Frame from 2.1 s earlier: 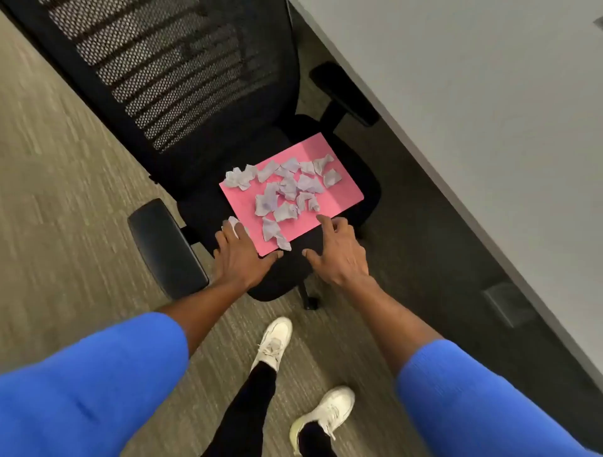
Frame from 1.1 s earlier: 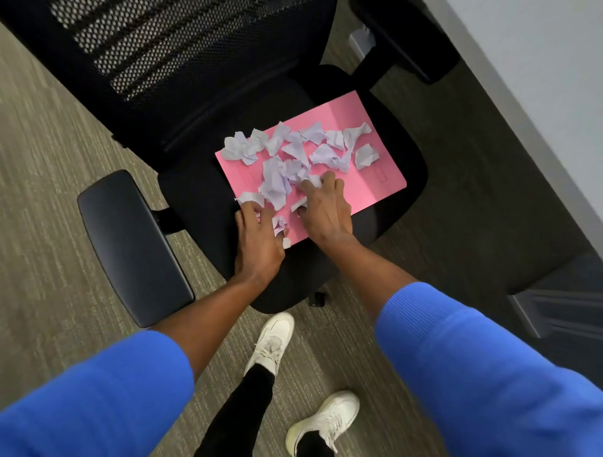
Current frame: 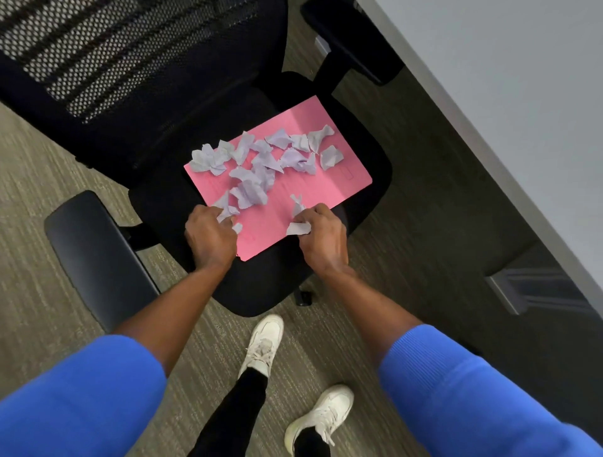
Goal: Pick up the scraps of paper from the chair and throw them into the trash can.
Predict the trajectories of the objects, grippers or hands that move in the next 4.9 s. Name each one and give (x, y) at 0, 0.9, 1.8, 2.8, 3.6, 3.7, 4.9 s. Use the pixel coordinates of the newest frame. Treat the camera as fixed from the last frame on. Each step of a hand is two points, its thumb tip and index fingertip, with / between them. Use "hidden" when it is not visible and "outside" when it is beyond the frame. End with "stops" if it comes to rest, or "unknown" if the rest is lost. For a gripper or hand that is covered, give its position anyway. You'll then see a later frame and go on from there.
bunch of white paper scraps: (227, 211) (381, 321) (473, 375) hidden hidden hidden hidden
bunch of white paper scraps: (299, 220) (427, 335) (485, 394) hidden hidden hidden hidden
bunch of white paper scraps: (250, 191) (250, 191) (250, 191) (250, 191) (250, 191) (250, 191) (248, 207)
bunch of white paper scraps: (331, 157) (331, 157) (331, 157) (331, 157) (331, 157) (331, 157) (306, 192)
left hand: (229, 217)/(218, 213) (382, 331)/(378, 327) (478, 386)/(470, 377) (443, 353)/(439, 353) (277, 214)/(234, 185) (272, 214)/(227, 180) (248, 215)/(247, 214)
right hand: (310, 235)/(298, 221) (423, 341)/(420, 335) (480, 404)/(482, 398) (466, 360)/(467, 346) (331, 216)/(350, 180) (316, 203)/(335, 160) (314, 201)/(312, 197)

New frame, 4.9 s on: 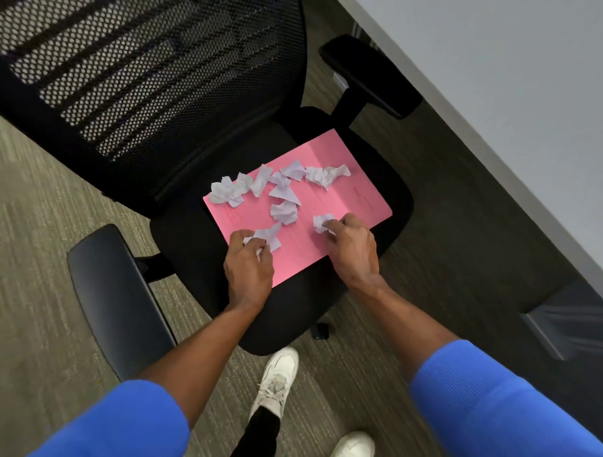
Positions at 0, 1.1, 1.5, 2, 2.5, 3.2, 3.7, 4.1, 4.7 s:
bunch of white paper scraps: (264, 239) (284, 281) (350, 310) (498, 421) (525, 452) hidden hidden hidden hidden
bunch of white paper scraps: (323, 223) (311, 240) (393, 307) (503, 439) (525, 454) hidden hidden hidden hidden
bunch of white paper scraps: (326, 175) (326, 175) (326, 175) (326, 175) (326, 175) (326, 175) (326, 175) (326, 175) (311, 178)
left hand: (263, 248)/(263, 246) (285, 290)/(282, 288) (346, 321)/(346, 318) (485, 430)/(482, 424) outside/(520, 444) (473, 421)/(472, 416) (380, 289)/(381, 285) (309, 238)/(276, 208) (294, 222)/(290, 194)
right hand: (331, 234)/(329, 229) (325, 248)/(323, 240) (393, 317)/(395, 309) (508, 439)/(512, 446) outside (508, 416)/(514, 405) (420, 306)/(436, 285) (339, 238)/(360, 198) (311, 194)/(302, 158)

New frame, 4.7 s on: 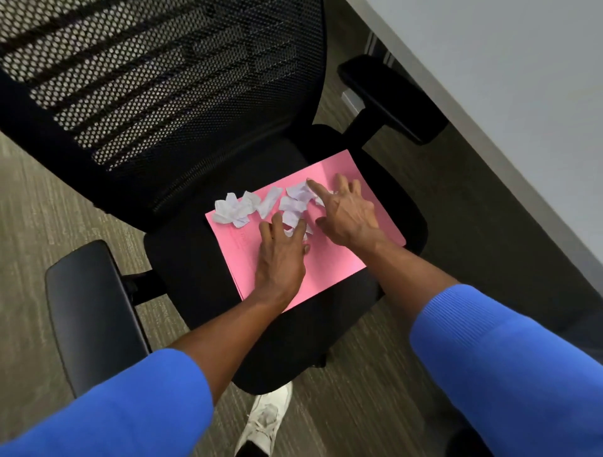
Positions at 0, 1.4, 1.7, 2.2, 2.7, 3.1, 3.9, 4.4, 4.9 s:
bunch of white paper scraps: (292, 221) (413, 353) (478, 430) outside outside hidden hidden hidden hidden
bunch of white paper scraps: (321, 199) (436, 385) outside outside hidden hidden hidden hidden hidden
bunch of white paper scraps: (237, 208) (237, 208) (237, 208) (237, 208) (237, 208) (237, 208) (237, 208) (237, 208) (247, 200)
bunch of white paper scraps: (298, 193) (298, 193) (298, 193) (298, 193) (298, 193) (298, 193) (298, 193) (298, 193) (283, 219)
left hand: (302, 246)/(299, 215) (403, 363)/(412, 362) (469, 435)/(475, 431) outside outside outside (369, 310)/(361, 314) (277, 207)/(235, 177) (254, 209)/(249, 196)
right hand: (321, 216)/(314, 178) (443, 382)/(442, 374) outside outside outside outside (391, 335)/(402, 306) (292, 248)/(311, 210) (275, 239)/(282, 212)

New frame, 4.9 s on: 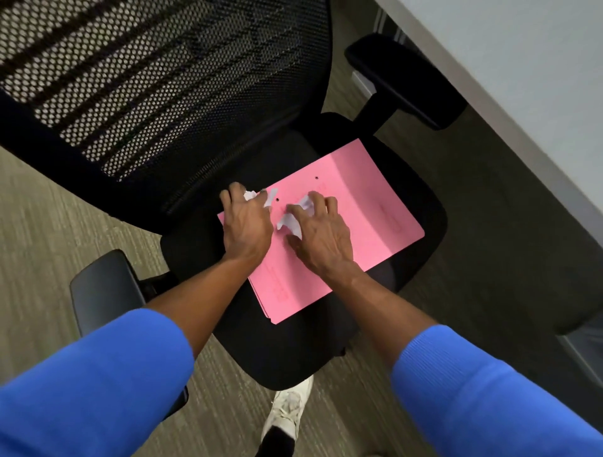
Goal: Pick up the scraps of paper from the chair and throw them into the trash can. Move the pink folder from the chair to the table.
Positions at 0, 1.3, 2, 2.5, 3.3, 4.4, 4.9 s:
pink folder: (318, 228) (318, 228) (318, 228) (318, 228) (318, 228) (318, 228) (322, 241)
bunch of white paper scraps: (257, 197) (470, 417) outside outside hidden hidden hidden
bunch of white paper scraps: (295, 216) (497, 451) outside outside hidden hidden hidden
left hand: (265, 207)/(259, 193) (456, 417)/(470, 417) outside outside/(536, 454) outside (269, 235)/(251, 204) (258, 234)/(237, 221)
right hand: (288, 236)/(293, 208) (494, 454)/(498, 448) outside outside outside (345, 305)/(364, 302) (332, 293)/(350, 294)

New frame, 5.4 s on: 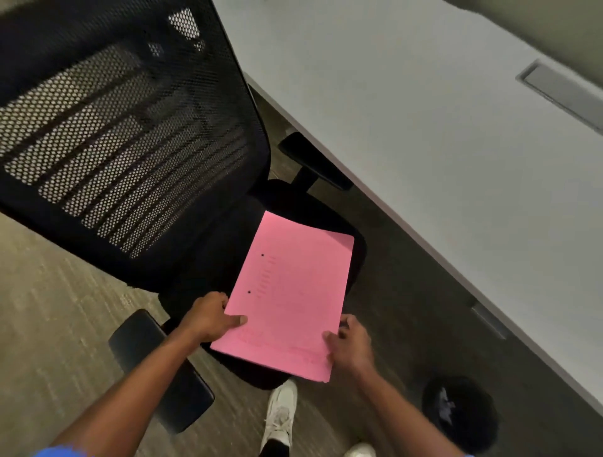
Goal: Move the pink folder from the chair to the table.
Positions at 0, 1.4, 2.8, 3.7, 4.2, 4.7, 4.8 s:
pink folder: (290, 294) (453, 223) (474, 72) (463, 75) stops
left hand: (245, 319)/(234, 312) (403, 253)/(403, 192) (444, 56)/(450, 34) (443, 53)/(434, 40) (447, 59)/(433, 42) (451, 55)/(436, 33) (450, 49)/(436, 32)
right hand: (329, 333)/(335, 322) (545, 275)/(561, 237) (522, 95)/(540, 70) (495, 88)/(508, 76) (498, 87)/(500, 84) (495, 86)/(499, 81) (493, 88)/(502, 78)

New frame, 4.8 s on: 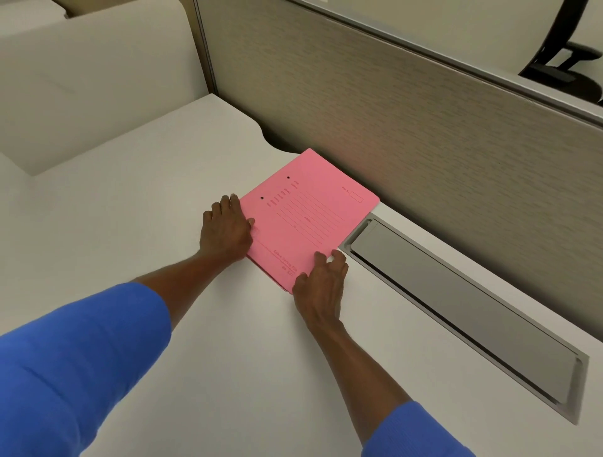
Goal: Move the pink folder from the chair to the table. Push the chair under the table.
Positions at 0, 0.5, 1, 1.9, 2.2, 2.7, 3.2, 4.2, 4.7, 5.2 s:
pink folder: (303, 217) (293, 210) stops
left hand: (251, 222)/(233, 202) (168, 337)/(154, 339) outside unknown
right hand: (304, 274)/(316, 256) (232, 390)/(240, 355) outside outside outside unknown

